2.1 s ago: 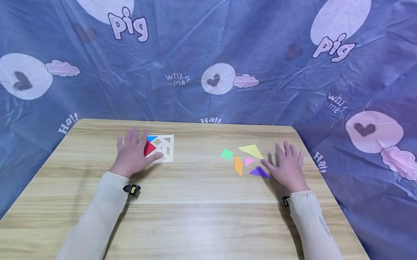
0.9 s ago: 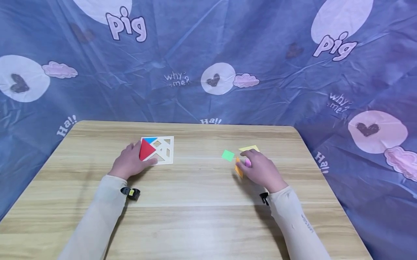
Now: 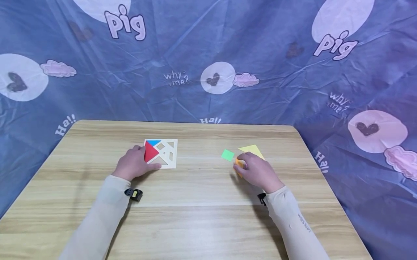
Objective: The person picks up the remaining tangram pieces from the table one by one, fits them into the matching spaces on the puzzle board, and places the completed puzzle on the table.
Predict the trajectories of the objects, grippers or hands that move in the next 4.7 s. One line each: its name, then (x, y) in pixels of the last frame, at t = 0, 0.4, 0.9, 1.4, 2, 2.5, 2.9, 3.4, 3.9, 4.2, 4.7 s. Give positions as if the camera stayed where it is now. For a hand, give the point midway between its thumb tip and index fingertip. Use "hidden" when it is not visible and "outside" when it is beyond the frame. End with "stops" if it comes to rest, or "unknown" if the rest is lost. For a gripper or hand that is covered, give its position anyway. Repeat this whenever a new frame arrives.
wooden tangram puzzle board: (160, 153) (172, 160) (192, 168) (199, 169) (199, 169) (204, 175) (203, 175) (202, 174) stops
left hand: (155, 158) (167, 167) (186, 176) (193, 161) (193, 166) (196, 172) (194, 171) (192, 171) (192, 170) stops
right hand: (240, 164) (238, 166) (227, 178) (219, 187) (217, 192) (224, 196) (221, 196) (219, 194) (221, 194) (220, 193) (218, 192)

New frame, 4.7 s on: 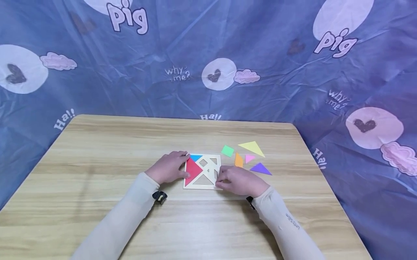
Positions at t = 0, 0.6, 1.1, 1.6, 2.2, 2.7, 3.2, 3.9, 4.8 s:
right hand: (221, 190) (225, 184) (240, 169) (261, 158) stops

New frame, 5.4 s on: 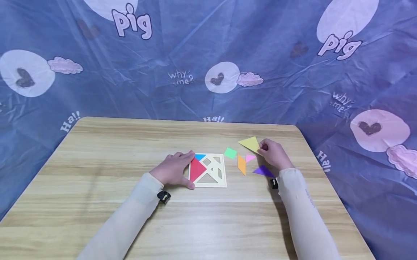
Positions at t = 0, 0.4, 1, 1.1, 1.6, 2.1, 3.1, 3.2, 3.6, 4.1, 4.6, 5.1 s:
large yellow triangle piece: (251, 143) (246, 140) (234, 143) (233, 143) (234, 144) (232, 146) (215, 172) (214, 172) (211, 177) stops
right hand: (265, 151) (259, 147) (248, 150) (247, 150) (248, 151) (246, 153) (230, 174) (229, 175) (225, 179) (224, 179) stops

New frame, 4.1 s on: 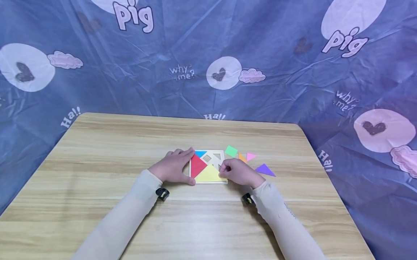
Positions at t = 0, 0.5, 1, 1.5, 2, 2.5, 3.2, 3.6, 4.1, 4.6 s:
right hand: (224, 177) (223, 178) (221, 177) (216, 176) (215, 174) (216, 175) (217, 177) (218, 174) (236, 156) (244, 154)

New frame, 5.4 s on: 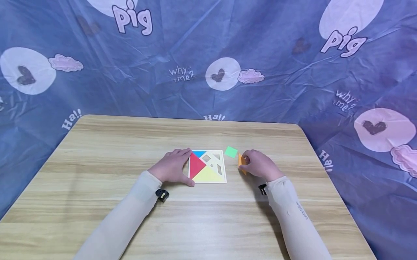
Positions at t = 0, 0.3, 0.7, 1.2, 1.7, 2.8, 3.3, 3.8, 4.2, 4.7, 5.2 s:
orange parallelogram piece: (242, 162) (241, 161) (241, 161) (241, 161) (240, 161) (240, 163) (237, 157) (235, 154) (233, 153) (229, 155) (223, 158)
right hand: (246, 165) (246, 167) (247, 165) (246, 164) (247, 167) (246, 161) (243, 157) (242, 154) (241, 154) (237, 155) (232, 159)

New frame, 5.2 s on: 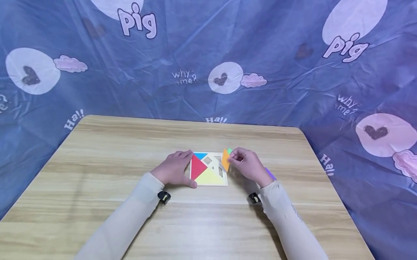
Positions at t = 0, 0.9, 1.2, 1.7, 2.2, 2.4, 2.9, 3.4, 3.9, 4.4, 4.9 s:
orange parallelogram piece: (225, 160) (220, 169) (220, 171) stops
right hand: (234, 162) (227, 170) (227, 170) (227, 172) (228, 176) (226, 175) (224, 178) (225, 180) (224, 178) (228, 170) (241, 158)

